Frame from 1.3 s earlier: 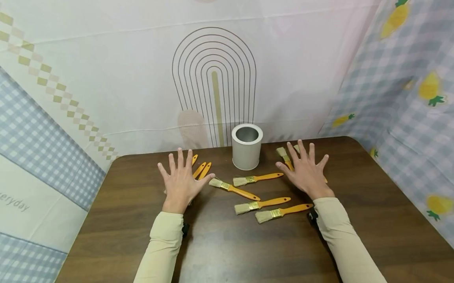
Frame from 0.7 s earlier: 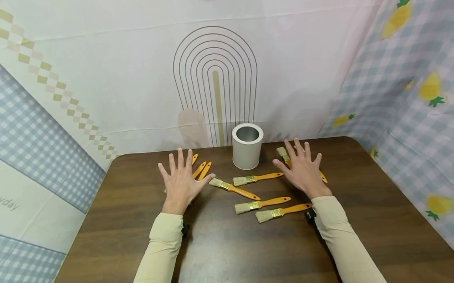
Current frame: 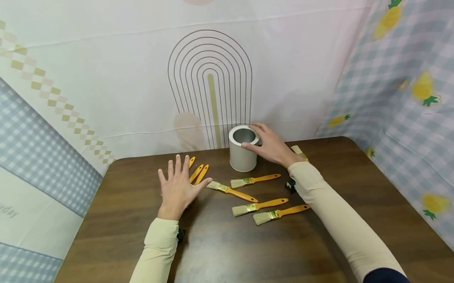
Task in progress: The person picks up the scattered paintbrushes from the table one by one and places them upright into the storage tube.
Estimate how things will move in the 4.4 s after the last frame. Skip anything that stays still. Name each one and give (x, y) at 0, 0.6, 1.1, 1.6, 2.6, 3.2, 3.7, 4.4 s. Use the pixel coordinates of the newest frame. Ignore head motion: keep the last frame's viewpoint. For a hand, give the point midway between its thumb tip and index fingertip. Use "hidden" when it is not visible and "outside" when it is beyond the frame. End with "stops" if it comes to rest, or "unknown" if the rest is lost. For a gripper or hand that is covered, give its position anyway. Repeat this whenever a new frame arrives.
orange-handled paintbrush: (231, 190) (231, 190) (232, 191) (228, 189) (216, 185) (209, 163) (212, 134) (223, 119)
left hand: (201, 167) (197, 171) (220, 191) (222, 186) (218, 189) (212, 162) (214, 132) (224, 113)
right hand: (247, 135) (242, 136) (238, 136) (238, 137) (238, 139) stops

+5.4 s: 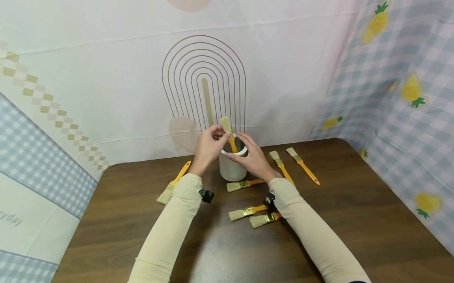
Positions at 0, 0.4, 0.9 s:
left hand: (230, 132) (236, 146) (230, 138)

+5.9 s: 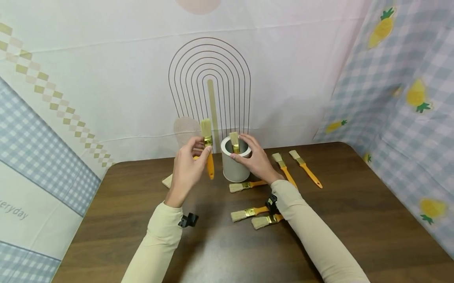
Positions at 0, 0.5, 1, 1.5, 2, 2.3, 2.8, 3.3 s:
orange-handled paintbrush: (209, 149) (218, 125) (220, 126) (224, 123) (229, 128) (232, 134) (233, 148) (234, 149)
left hand: (210, 144) (220, 122) (223, 123) (226, 119) (229, 123) (233, 126) (238, 132) (232, 138)

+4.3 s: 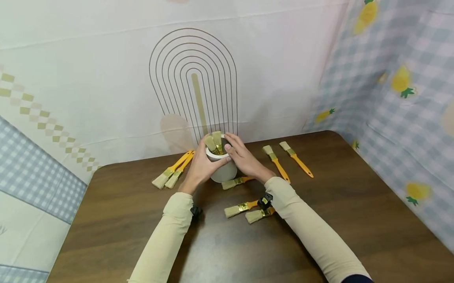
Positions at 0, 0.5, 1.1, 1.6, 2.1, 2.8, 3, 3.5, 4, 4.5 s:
orange-handled paintbrush: (297, 159) (297, 159) (297, 159) (296, 159) (296, 160) (287, 152) (287, 148) (274, 144) (260, 133) (244, 116)
right hand: (227, 139) (233, 141) (291, 145) (300, 159) (299, 164) (287, 152) (282, 145) (272, 139) (262, 127) (245, 110)

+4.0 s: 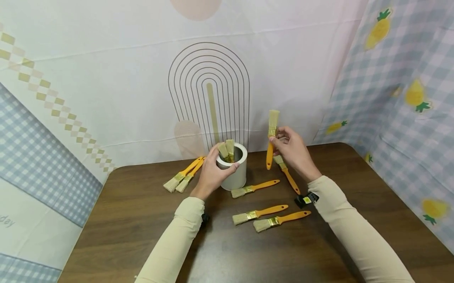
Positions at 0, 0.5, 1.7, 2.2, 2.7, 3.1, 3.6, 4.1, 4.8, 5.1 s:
orange-handled paintbrush: (271, 141) (255, 124) (238, 146) (236, 152) stops
orange-handled paintbrush: (287, 174) (287, 174) (287, 174) (287, 174) (287, 174) (287, 174) (291, 169) (290, 170) (292, 167) (287, 160)
right hand: (272, 136) (256, 118) (239, 137) (240, 140) (275, 138) (291, 159) (290, 169) (289, 173) (288, 164) (283, 157)

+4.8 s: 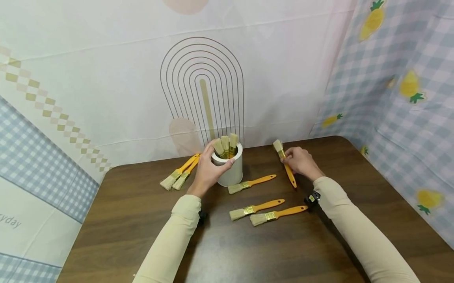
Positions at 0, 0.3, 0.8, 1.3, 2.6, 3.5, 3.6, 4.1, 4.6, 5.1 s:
orange-handled paintbrush: (285, 163) (279, 156) (264, 143) (247, 127) (234, 143) (231, 151) stops
right hand: (284, 159) (279, 153) (266, 140) (250, 123) (236, 133) (235, 142) (237, 141) (256, 156) (257, 176) (254, 185)

